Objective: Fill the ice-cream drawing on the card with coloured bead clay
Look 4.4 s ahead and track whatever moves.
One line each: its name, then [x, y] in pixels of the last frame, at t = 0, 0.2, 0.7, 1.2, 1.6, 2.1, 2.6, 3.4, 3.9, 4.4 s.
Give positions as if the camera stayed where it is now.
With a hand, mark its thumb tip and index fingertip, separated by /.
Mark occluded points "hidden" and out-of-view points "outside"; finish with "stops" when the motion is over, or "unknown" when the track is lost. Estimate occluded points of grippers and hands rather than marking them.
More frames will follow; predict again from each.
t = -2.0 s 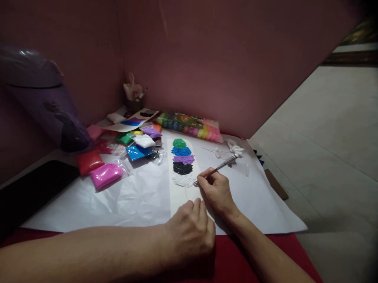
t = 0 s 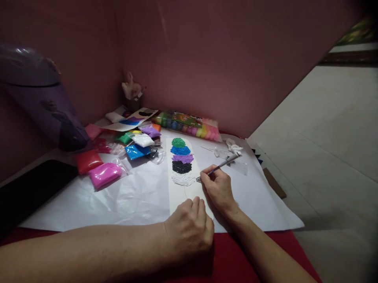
silver metal fork: [218, 167] [214, 169] [215, 167] [215, 166] [217, 166] [230, 165] [209, 159] [207, 159] [213, 159] [209, 158]
right hand: [202, 173]/[202, 177] [200, 174]/[201, 179] [199, 173]/[200, 177] [201, 172]/[201, 176] [201, 170]/[201, 174] [209, 166]/[214, 168] [192, 164]/[192, 166] [194, 165]/[192, 169] [199, 165]/[197, 166] [196, 165]/[195, 167]

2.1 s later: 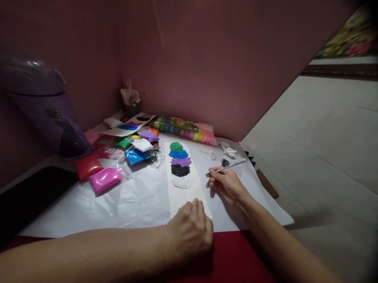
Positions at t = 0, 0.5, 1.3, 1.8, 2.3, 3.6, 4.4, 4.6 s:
silver metal fork: [226, 167] [207, 162] [204, 162] [210, 162] [207, 161] [204, 165] [206, 164] [210, 164]
right hand: [207, 168]/[211, 170] [191, 167]/[191, 169] [192, 168]/[190, 172] [197, 167]/[195, 169] [195, 168]/[193, 170] [192, 172]/[191, 175] [195, 171]/[194, 174] [198, 169]/[196, 171]

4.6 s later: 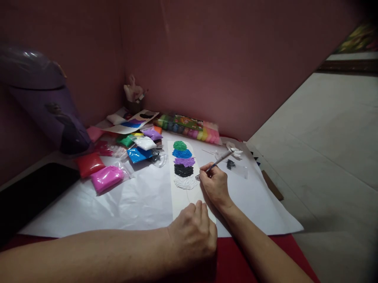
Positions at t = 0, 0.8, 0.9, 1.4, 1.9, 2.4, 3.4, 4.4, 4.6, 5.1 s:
left hand: [214, 228]/[207, 222] [214, 228]/[207, 222] [214, 227]/[207, 222] [214, 228]/[207, 223] [212, 226]/[206, 226] stops
right hand: [202, 170]/[201, 172] [200, 170]/[199, 172] [199, 170]/[199, 172] [203, 169]/[201, 170] [200, 176]/[199, 177] [203, 172]/[202, 174] [202, 177]/[199, 179] [201, 177]/[200, 180] [200, 178]/[199, 181] [202, 176]/[200, 178]

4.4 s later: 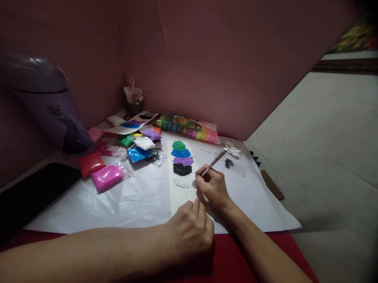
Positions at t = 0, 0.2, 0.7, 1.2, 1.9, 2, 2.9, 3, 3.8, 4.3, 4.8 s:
silver metal fork: [209, 167] [208, 167] [210, 164] [213, 165] [212, 164] [214, 164] [208, 167] [208, 167] [215, 180] [185, 157] [173, 170]
left hand: [208, 221]/[203, 226] [207, 222]/[202, 227] [208, 222]/[203, 224] [210, 222]/[204, 219] [210, 222]/[204, 220] [209, 222]/[204, 219] [207, 221]/[202, 226] [208, 222]/[202, 226] [212, 189]/[211, 179] [189, 164]/[187, 168] [180, 174]/[179, 170]
right hand: [199, 176]/[198, 179] [197, 177]/[196, 180] [200, 175]/[198, 177] [202, 173]/[200, 176] [202, 173]/[200, 175] [203, 172]/[202, 175] [198, 177]/[198, 180] [198, 177]/[197, 180] [204, 181]/[213, 155] [196, 177]/[196, 164] [193, 169]/[190, 180]

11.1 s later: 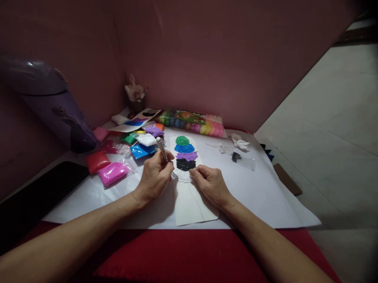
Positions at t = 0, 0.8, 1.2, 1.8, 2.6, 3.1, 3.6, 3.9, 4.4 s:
left hand: [172, 163]/[173, 159] [172, 163]/[172, 160] [172, 163]/[173, 160] [172, 163]/[172, 159] [170, 163]/[171, 159] [166, 159]/[167, 155] [168, 161]/[170, 157] [168, 159]/[168, 155] [168, 157]/[167, 154]
right hand: [191, 170]/[195, 181] [191, 172]/[193, 183] [190, 172]/[193, 183] [195, 169]/[196, 178] [195, 171]/[194, 179] [176, 204]/[180, 210] stops

